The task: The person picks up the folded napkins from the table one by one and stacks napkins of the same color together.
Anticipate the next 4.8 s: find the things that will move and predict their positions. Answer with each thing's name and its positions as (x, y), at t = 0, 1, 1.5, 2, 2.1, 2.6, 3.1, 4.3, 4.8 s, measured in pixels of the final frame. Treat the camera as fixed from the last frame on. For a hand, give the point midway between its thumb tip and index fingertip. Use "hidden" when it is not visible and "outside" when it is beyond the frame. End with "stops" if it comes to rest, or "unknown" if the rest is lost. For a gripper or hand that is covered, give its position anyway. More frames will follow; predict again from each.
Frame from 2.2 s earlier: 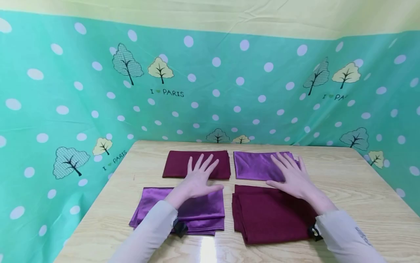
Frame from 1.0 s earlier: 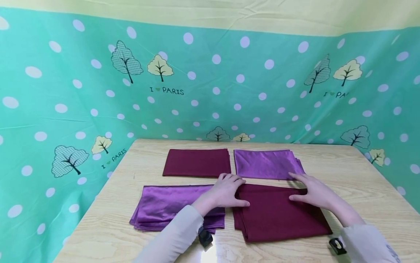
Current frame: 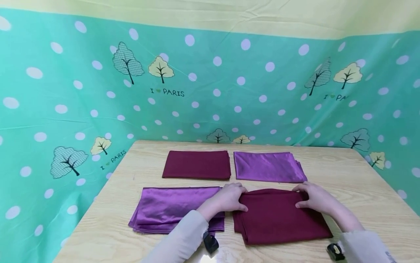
folded burgundy napkin: (279, 216) (278, 217) (278, 217) (274, 203) (272, 201) (267, 187) (262, 179) (224, 162) (210, 158)
left hand: (246, 203) (244, 202) (243, 200) (237, 186) (236, 184) (230, 173) (222, 163) (186, 145) (174, 139)
right hand: (294, 202) (296, 204) (297, 201) (299, 186) (299, 184) (301, 176) (300, 172) (254, 152) (239, 143)

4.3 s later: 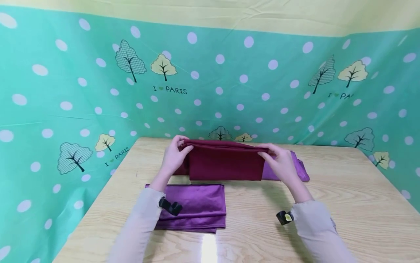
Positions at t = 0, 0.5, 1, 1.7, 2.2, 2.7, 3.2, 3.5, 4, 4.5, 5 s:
folded burgundy napkin: (226, 161) (211, 156) (201, 155) (201, 157) stops
left hand: (188, 143) (176, 137) (171, 135) (171, 139) (171, 144) (170, 150) (170, 153) (167, 154) (170, 156) (170, 167) (170, 185)
right hand: (256, 150) (241, 141) (230, 140) (229, 142) (228, 148) (229, 151) (230, 152) (232, 152) (227, 159) (220, 173) (214, 184)

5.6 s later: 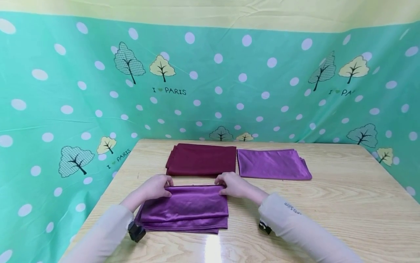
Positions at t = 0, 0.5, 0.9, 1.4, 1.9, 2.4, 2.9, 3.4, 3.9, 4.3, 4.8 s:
folded purple satin napkin: (184, 208) (185, 209) (194, 207) (208, 205) (224, 200) (235, 195) (247, 188) (258, 181) (267, 174) (273, 168) (279, 161)
left hand: (167, 194) (166, 195) (170, 195) (176, 195) (187, 191) (198, 184) (209, 177) (219, 172) (228, 165) (234, 158) (240, 149)
right hand: (214, 190) (215, 192) (222, 188) (235, 185) (253, 181) (266, 177) (279, 171) (289, 162) (298, 155) (304, 148) (310, 140)

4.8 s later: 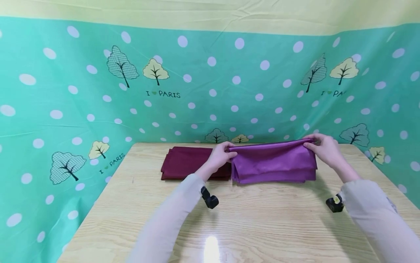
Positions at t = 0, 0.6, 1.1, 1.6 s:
right hand: (304, 140) (303, 139) (300, 142) (297, 146)

